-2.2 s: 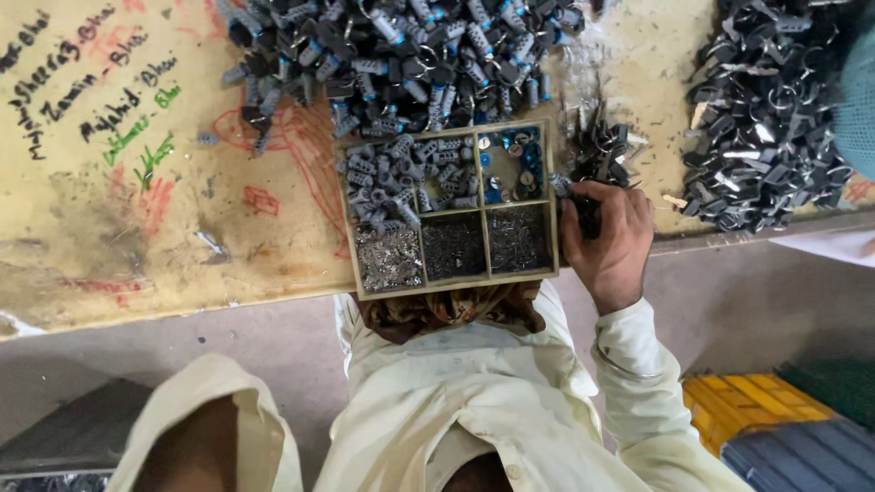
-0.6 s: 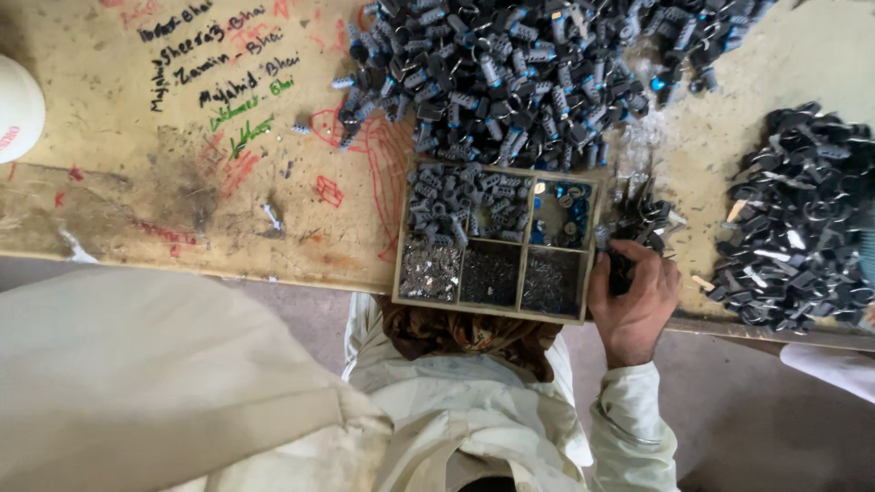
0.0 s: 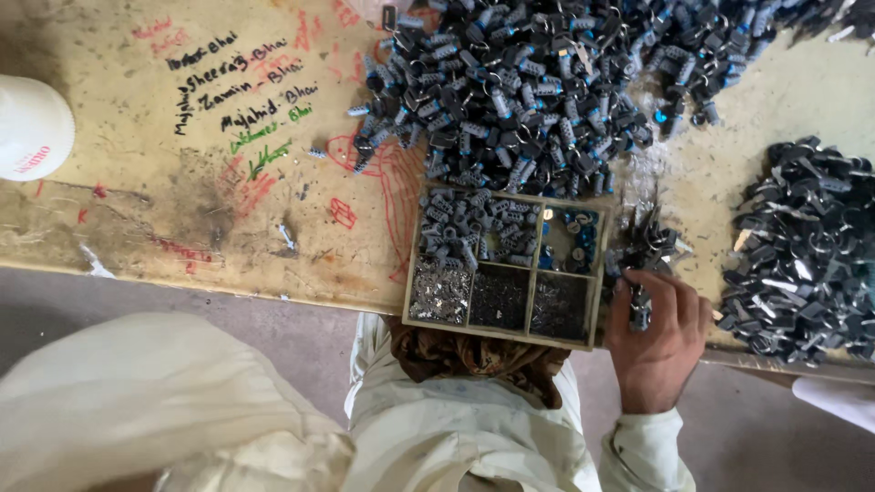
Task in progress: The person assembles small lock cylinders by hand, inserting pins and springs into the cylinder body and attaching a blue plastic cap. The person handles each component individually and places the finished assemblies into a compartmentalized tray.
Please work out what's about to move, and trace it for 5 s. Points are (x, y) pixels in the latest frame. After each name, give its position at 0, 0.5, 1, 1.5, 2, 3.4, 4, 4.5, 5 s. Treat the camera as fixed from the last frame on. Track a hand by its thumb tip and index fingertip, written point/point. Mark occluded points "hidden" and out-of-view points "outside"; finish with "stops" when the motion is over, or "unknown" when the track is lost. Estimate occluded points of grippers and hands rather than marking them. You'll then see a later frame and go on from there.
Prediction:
grey lock cylinder with blue cap and key: (638, 303) (595, 276) stops
small metal lock plate: hidden hidden hidden hidden (456, 324) (495, 346) (512, 346) (541, 347) (547, 345)
left hand: (164, 291)/(111, 294) (442, 333)/(437, 324) (438, 328)/(435, 318) (444, 332)/(441, 324) (442, 336)/(450, 319) (485, 352)/(488, 336) (502, 354)/(504, 343) (527, 344)/(543, 347) (536, 343)/(545, 341)
right hand: (616, 286)/(629, 275) (485, 324)/(494, 312) (484, 329)/(492, 316) (478, 328)/(480, 316) (489, 328)/(492, 319) (507, 350)/(514, 339) (551, 329)/(556, 328) (548, 353)/(560, 347) (557, 354)/(566, 350)

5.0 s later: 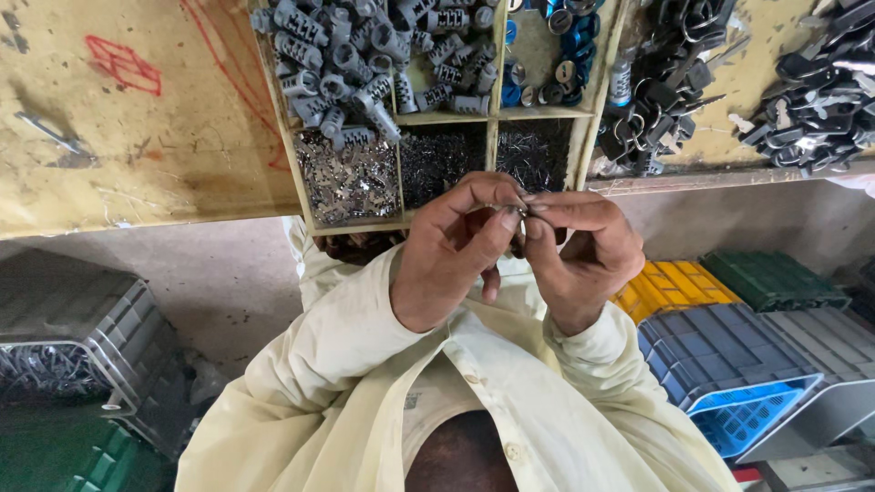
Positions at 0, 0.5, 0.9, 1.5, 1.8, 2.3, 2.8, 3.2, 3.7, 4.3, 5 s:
grey slotted cylinder body: hidden hidden hidden (503, 149) (478, 237) (458, 231) (470, 183) (500, 182) (446, 288) (468, 168) hidden
small metal lock plate: (521, 209) (524, 233) (455, 253) (433, 213) (454, 235) hidden hidden hidden hidden hidden hidden
left hand: (505, 218)/(518, 204) (519, 251)/(516, 228) (445, 258)/(456, 245) (419, 228)/(419, 208) (444, 252)/(433, 235) (452, 248)/(425, 226) (456, 213)/(464, 180) (467, 227)/(471, 180) (437, 174)/(491, 176) (363, 206)/(349, 188) (380, 237)/(366, 225)
right hand: (535, 215)/(550, 211) (521, 236)/(553, 228) (464, 277)/(464, 232) (502, 165)/(528, 151) (493, 232)/(500, 216) (486, 219)/(478, 216) (493, 187)/(484, 149) (503, 200)/(489, 144) (511, 291)/(482, 260) (469, 170)/(452, 144) (428, 194)/(426, 183)

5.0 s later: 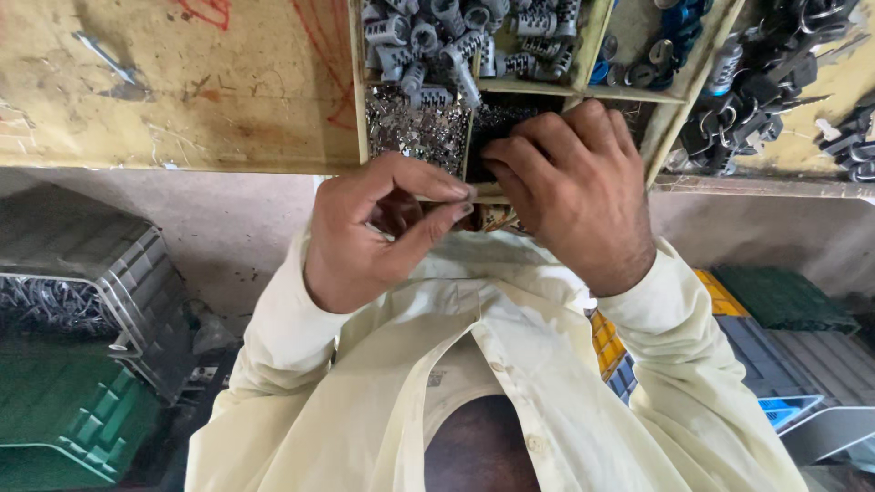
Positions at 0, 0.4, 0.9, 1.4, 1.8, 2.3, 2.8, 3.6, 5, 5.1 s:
small metal lock plate: (469, 200) (471, 199) (511, 198) (545, 210) (551, 208) (547, 192) (530, 199) (559, 215) (589, 205) (579, 202)
left hand: (453, 208)/(442, 194) (454, 199)/(449, 181) (490, 208)/(494, 184) (521, 218)/(534, 195) (522, 221)/(535, 201) (525, 212)/(535, 185) (514, 213)/(519, 191) (546, 230)/(551, 221) (570, 209)/(588, 201) (565, 209)/(582, 201)
right hand: (501, 168)/(505, 156) (493, 169)/(495, 155) (531, 196)/(542, 183) (572, 207)/(563, 206) (580, 204)/(565, 207) (579, 187)/(560, 194) (567, 165)/(581, 155) (617, 175)/(630, 171) (597, 208)/(626, 216) (617, 189)/(639, 196)

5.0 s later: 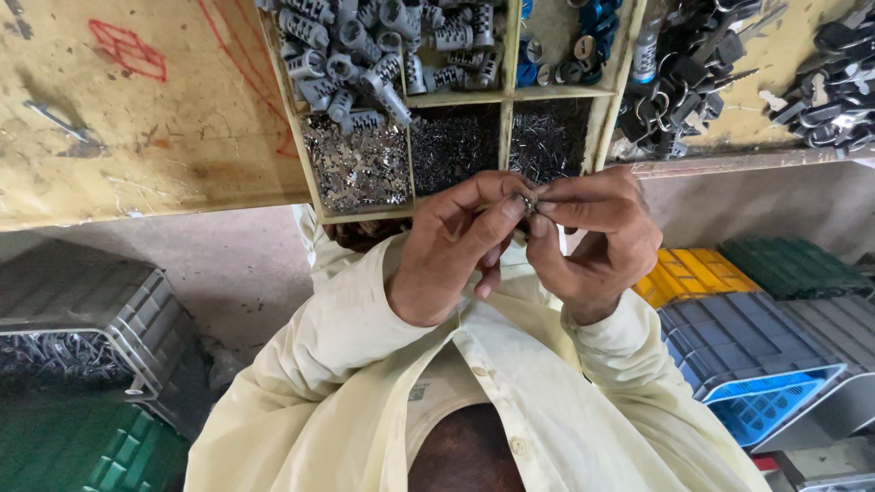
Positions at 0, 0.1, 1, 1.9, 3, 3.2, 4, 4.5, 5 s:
grey slotted cylinder body: hidden hidden hidden (444, 58) (492, 229) (489, 228) (474, 253) (465, 224) (474, 205)
small metal lock plate: (528, 202) (519, 200) (535, 206) (447, 220) (472, 230) (472, 228) hidden hidden hidden
left hand: (508, 208)/(530, 198) (504, 209)/(524, 199) (514, 213)/(537, 204) (439, 233)/(434, 210) (461, 250)/(449, 227) (466, 250)/(449, 229) (447, 270)/(462, 218) (457, 251)/(463, 206) (468, 231)/(482, 184)
right hand: (536, 204)/(560, 209) (553, 183)/(571, 188) (544, 206)/(570, 204) (458, 61)/(460, 48) (513, 224)/(500, 208) (499, 230)/(497, 202) (462, 257)/(479, 265) (557, 57)/(550, 37) (563, 44)/(553, 24)

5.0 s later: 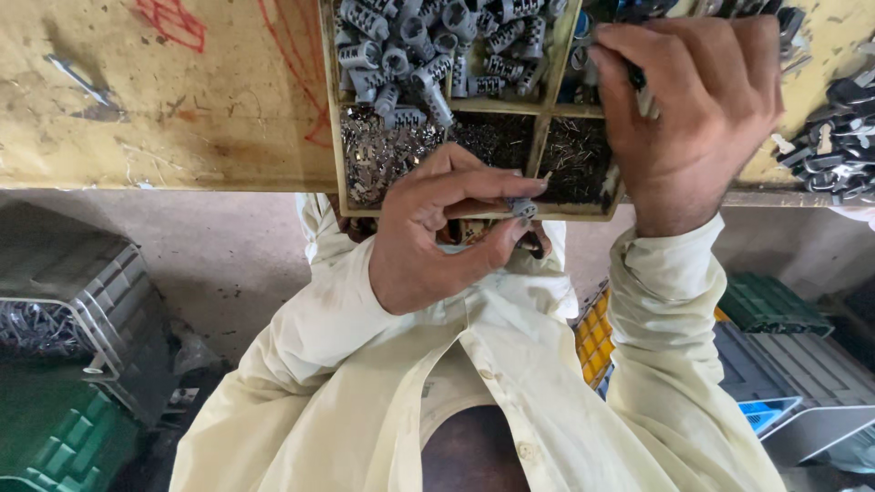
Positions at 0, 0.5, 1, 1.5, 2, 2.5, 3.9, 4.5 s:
grey slotted cylinder body: (522, 208) (540, 208) (533, 215) (554, 300) (646, 182) (669, 162) hidden hidden
blue cylinder cap: hidden (589, 166) (547, 210) (561, 307) (665, 187) (684, 166) hidden hidden
black-headed key: hidden hidden hidden hidden (740, 131) (698, 166) hidden hidden
small metal lock plate: hidden hidden hidden hidden hidden hidden (412, 182) (468, 212)
left hand: (513, 233)/(532, 188) (521, 236)/(544, 192) (515, 237)/(535, 195) (539, 324)/(564, 299) (645, 203)/(664, 169) (667, 183)/(692, 144) (406, 193)/(395, 174) (445, 220)/(443, 199)
right hand: (620, 65)/(618, 45) (603, 151)/(615, 146) (557, 216)/(579, 201) (569, 298)/(569, 286) (726, 153)/(747, 149) (707, 170)/(724, 160) (490, 192)/(482, 178) (498, 209)/(509, 194)

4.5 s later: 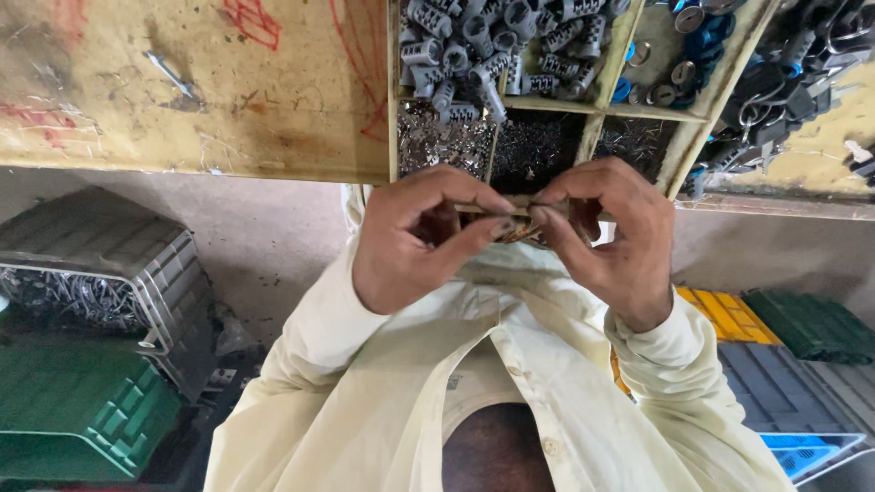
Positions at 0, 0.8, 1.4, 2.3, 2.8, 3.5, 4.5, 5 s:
grey slotted cylinder body: hidden hidden hidden hidden hidden hidden (560, 63) (560, 229)
small metal lock plate: (514, 213) (550, 215) (580, 220) (619, 212) (632, 220) (582, 244) (531, 196) (546, 224)
left hand: (489, 220)/(489, 199) (532, 226)/(538, 203) (566, 235)/(574, 208) (601, 219)/(613, 207) (616, 220)/(635, 215) (567, 262)/(574, 240) (524, 212)/(520, 192) (533, 237)/(520, 218)
right hand: (541, 212)/(554, 197) (559, 225)/(570, 214) (616, 170)/(630, 166) (648, 195)/(675, 199) (634, 225)/(666, 223) (579, 255)/(622, 245) (584, 93)/(595, 69) (561, 234)/(567, 200)

